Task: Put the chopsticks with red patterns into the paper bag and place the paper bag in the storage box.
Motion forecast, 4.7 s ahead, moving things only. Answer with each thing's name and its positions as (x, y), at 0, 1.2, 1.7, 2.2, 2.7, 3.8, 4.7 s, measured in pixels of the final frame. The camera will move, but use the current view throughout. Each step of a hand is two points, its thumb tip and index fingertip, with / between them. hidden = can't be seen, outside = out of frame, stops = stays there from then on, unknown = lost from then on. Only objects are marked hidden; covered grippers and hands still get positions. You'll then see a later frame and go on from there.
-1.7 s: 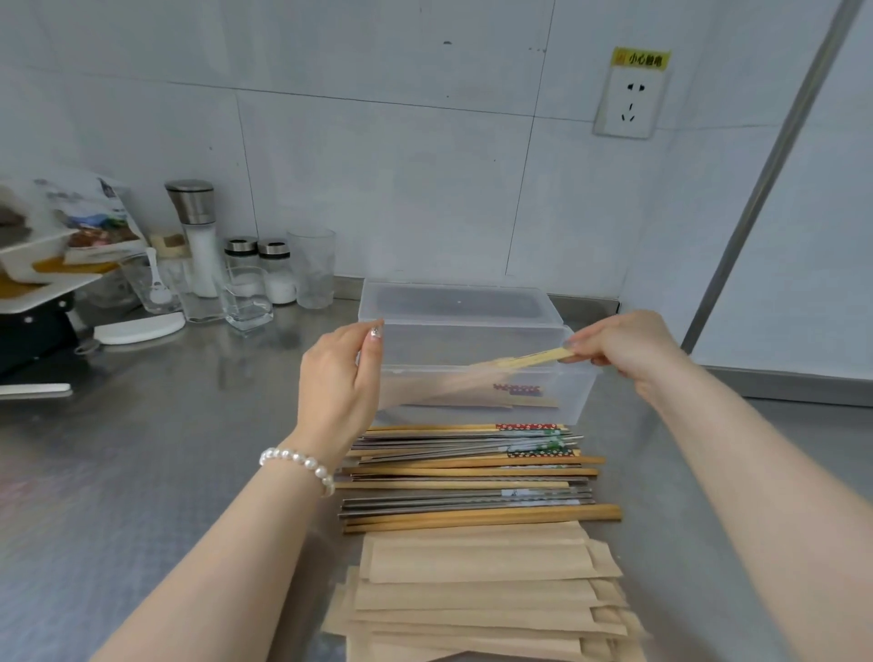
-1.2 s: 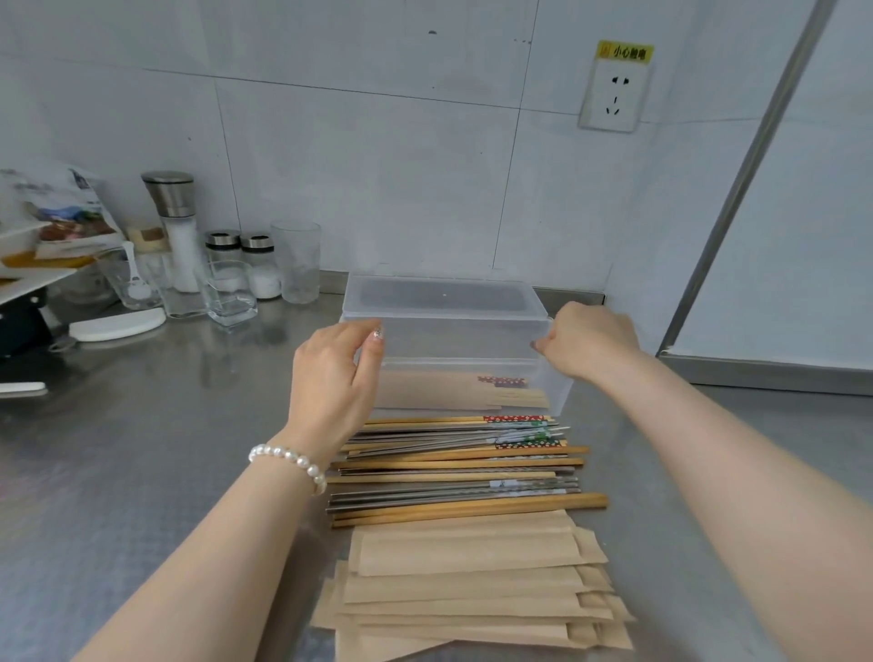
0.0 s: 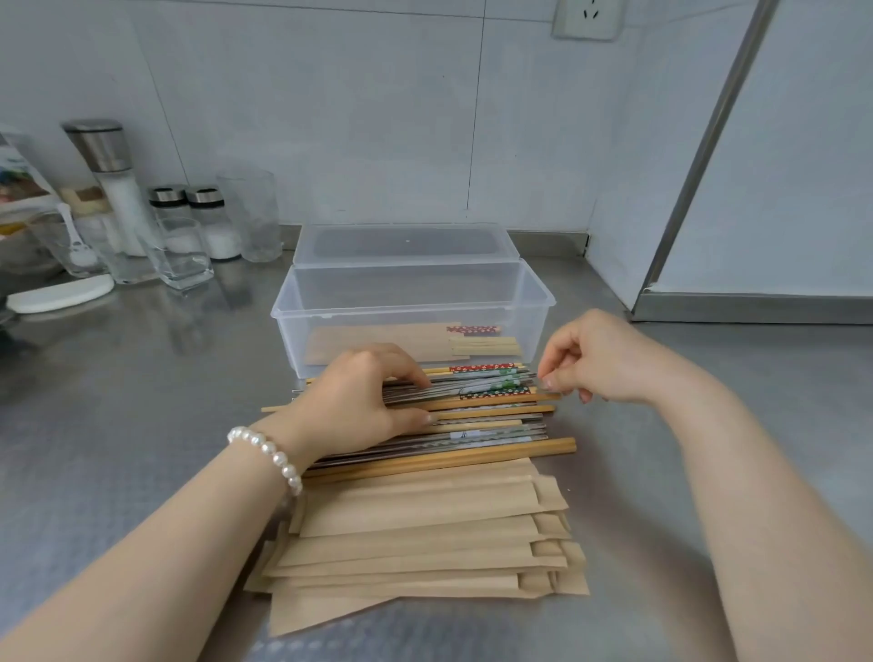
brown paper sleeve: (416, 479) (385, 376) (354, 376) (357, 388) (363, 397) (354, 381) (361, 377)
red-patterned wooden chopstick: (416, 373) (416, 373) (416, 373) (412, 374) (416, 378) (555, 302) (434, 358)
left hand: (436, 415)/(433, 383) (468, 400)/(460, 346) (425, 372)/(422, 342) (430, 384)/(424, 356) (437, 394)/(432, 367) (428, 380)/(420, 347) (429, 381)/(425, 341)
right hand: (541, 383)/(540, 384) (468, 365)/(476, 367) (492, 365)/(481, 366) (504, 358)/(497, 366) (512, 364)/(506, 373) (673, 254)/(657, 273) (531, 345)/(526, 351)

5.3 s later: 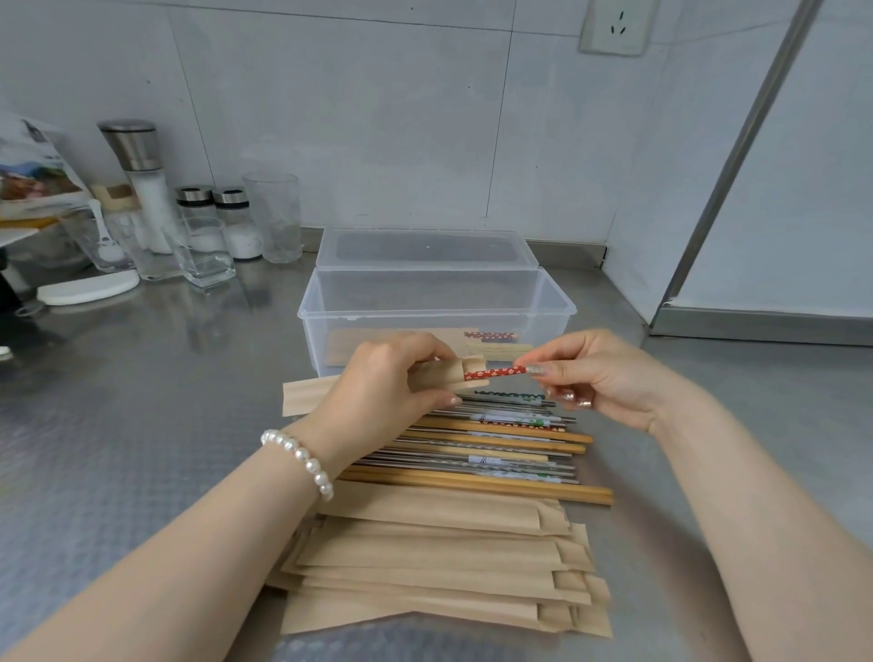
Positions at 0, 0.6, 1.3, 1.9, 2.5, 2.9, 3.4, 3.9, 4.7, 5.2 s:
brown paper sleeve: (387, 384) (376, 385) (378, 386) (376, 383) (371, 387) (373, 387) (371, 384) (369, 383) (463, 273) (406, 338)
red-patterned wooden chopstick: (434, 378) (422, 378) (424, 380) (423, 372) (419, 374) (421, 379) (419, 374) (419, 382) (506, 272) (439, 333)
red-patterned wooden chopstick: (454, 422) (454, 422) (448, 412) (496, 338) (604, 325) (574, 324) (457, 359) (421, 375) (505, 265) (438, 329)
left hand: (459, 395)/(458, 355) (450, 394)/(449, 357) (449, 397)/(447, 361) (449, 387)/(443, 348) (445, 392)/(439, 354) (448, 394)/(444, 357) (444, 387)/(443, 352) (444, 391)/(448, 359) (331, 268)/(341, 254) (320, 269)/(336, 256)
right hand: (531, 380)/(510, 371) (540, 406)/(530, 405) (535, 414)/(542, 409) (599, 295)/(600, 284) (712, 294)/(720, 284) (686, 289)/(691, 282) (555, 348)/(547, 339) (518, 376)/(508, 368) (606, 249)/(603, 249) (523, 311)/(532, 308)

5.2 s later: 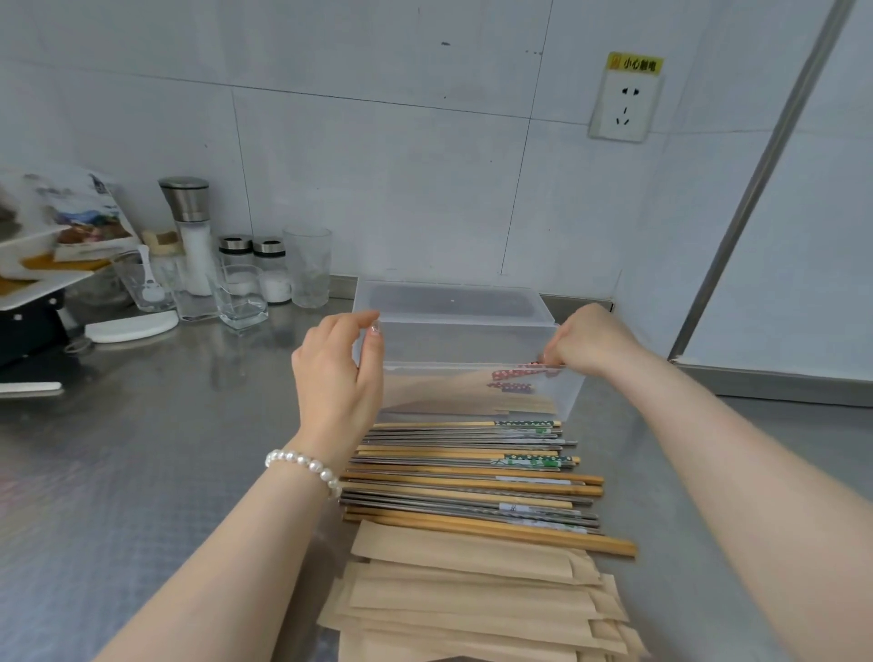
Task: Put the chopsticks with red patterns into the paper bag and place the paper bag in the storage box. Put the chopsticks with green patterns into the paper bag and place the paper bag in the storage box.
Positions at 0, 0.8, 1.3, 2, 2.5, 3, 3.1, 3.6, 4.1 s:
brown paper sleeve: (439, 388) (445, 406) stops
red-patterned wooden chopstick: (467, 384) (462, 411) (462, 413) (460, 407) stops
red-patterned wooden chopstick: (467, 379) (462, 407) stops
left hand: (372, 325)/(381, 312) (386, 337)/(395, 321) (389, 333)/(399, 321) (390, 334)/(400, 323) (437, 369)/(439, 376) (515, 516)/(504, 483) (514, 516)/(502, 481) (515, 517)/(489, 488) (538, 605)/(529, 534)
right hand: (544, 366)/(552, 362) (518, 373)/(514, 381) (520, 362)/(520, 382) (505, 352)/(513, 386) (560, 272)/(565, 296) (565, 466)/(565, 461) (573, 464)/(575, 459) (562, 456)/(568, 454) (570, 575)/(563, 542)

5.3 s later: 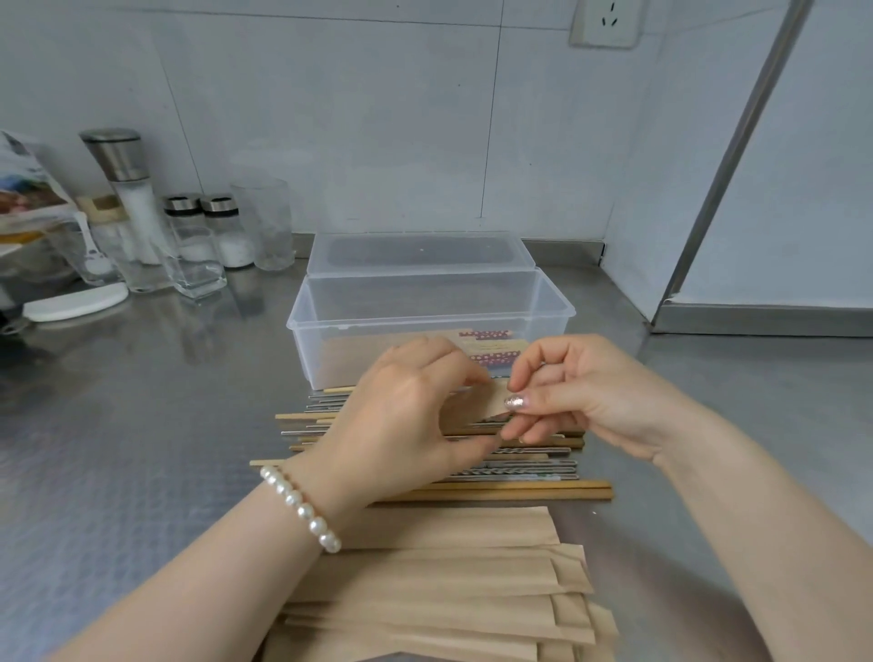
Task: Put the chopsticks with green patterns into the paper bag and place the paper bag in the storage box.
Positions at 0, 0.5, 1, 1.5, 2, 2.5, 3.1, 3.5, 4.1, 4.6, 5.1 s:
brown paper sleeve: (409, 407) (404, 409) (380, 395) (369, 397) (370, 396) (368, 391) (367, 397) (378, 398) (366, 392) stops
green-patterned wooden chopstick: (435, 416) (435, 416) (435, 416) (435, 416) (438, 422) (521, 333) (568, 333) (453, 384) (416, 378) stops
left hand: (497, 436)/(482, 387) (490, 435)/(495, 393) (461, 400)/(462, 363) (445, 397)/(449, 366) (447, 399)/(449, 367) (443, 393)/(442, 359) (449, 397)/(443, 360) (455, 404)/(454, 364) (446, 392)/(441, 353) (435, 385)/(433, 347) (442, 392)/(439, 353)
right hand: (506, 407)/(512, 393) (496, 408)/(519, 386) (546, 358)/(550, 357) (538, 414)/(542, 410) (542, 425)/(533, 418) (637, 281)/(638, 281) (687, 274)/(687, 272) (567, 360)/(557, 352) (544, 336)/(535, 346) (535, 370)/(521, 375) (536, 379)/(535, 380)

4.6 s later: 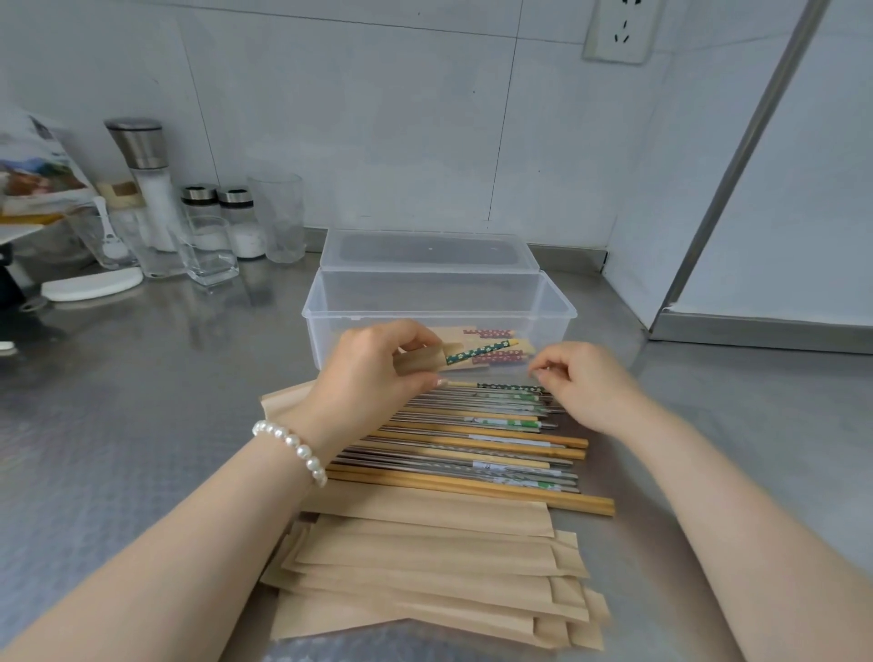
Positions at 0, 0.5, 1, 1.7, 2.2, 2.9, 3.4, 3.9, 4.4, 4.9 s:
brown paper sleeve: (366, 379) (370, 382) (372, 387) (377, 387) (380, 394) (373, 387) (429, 305) (429, 313) (416, 343) (413, 358)
green-patterned wooden chopstick: (416, 366) (419, 371) (421, 379) (426, 379) (430, 387) (423, 378) (475, 309) (466, 303) (441, 338) (436, 363)
green-patterned wooden chopstick: (442, 384) (445, 378) (574, 264) (546, 337) (433, 380) (423, 372) (475, 303) (465, 297) (441, 334) (436, 359)
left hand: (442, 377)/(440, 341) (447, 385)/(446, 347) (452, 393)/(449, 353) (455, 395)/(454, 354) (459, 399)/(462, 363) (455, 391)/(454, 351) (377, 267)/(360, 256) (336, 277)/(349, 269) (346, 287)/(360, 286) (352, 286)/(359, 287)
right hand: (536, 369)/(522, 373) (537, 378)/(536, 378) (690, 265)/(691, 266) (643, 298)/(643, 285) (526, 362)/(516, 349) (532, 345)/(514, 352) (586, 308)/(575, 308) (558, 275)/(557, 274) (523, 309)/(536, 315) (439, 296)/(454, 322)

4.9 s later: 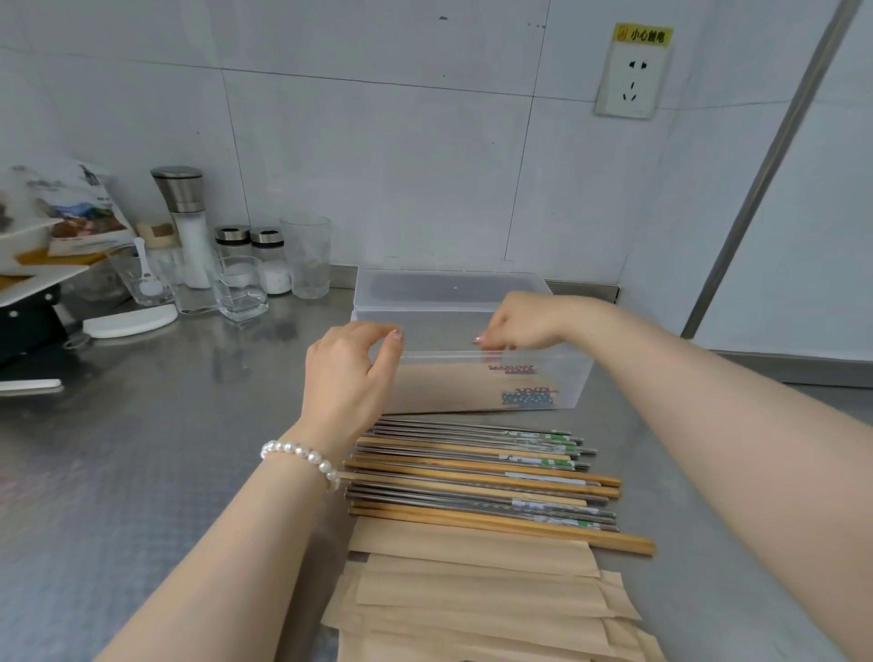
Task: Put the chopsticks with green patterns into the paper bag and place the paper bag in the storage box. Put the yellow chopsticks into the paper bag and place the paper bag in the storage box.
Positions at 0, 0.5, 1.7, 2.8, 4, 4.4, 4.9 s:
brown paper sleeve: (491, 590) (491, 590) (491, 590) (463, 503) (421, 424) stops
left hand: (394, 328)/(397, 328) (398, 333)/(402, 329) (554, 597)/(548, 525) (521, 497)/(513, 486) (493, 446)/(492, 412) stops
right hand: (471, 335)/(484, 360) (426, 330)/(450, 393) (594, 531)/(600, 504) (554, 492)/(548, 479) (544, 489)/(550, 493) (543, 484)/(543, 480) (555, 488)/(549, 473)

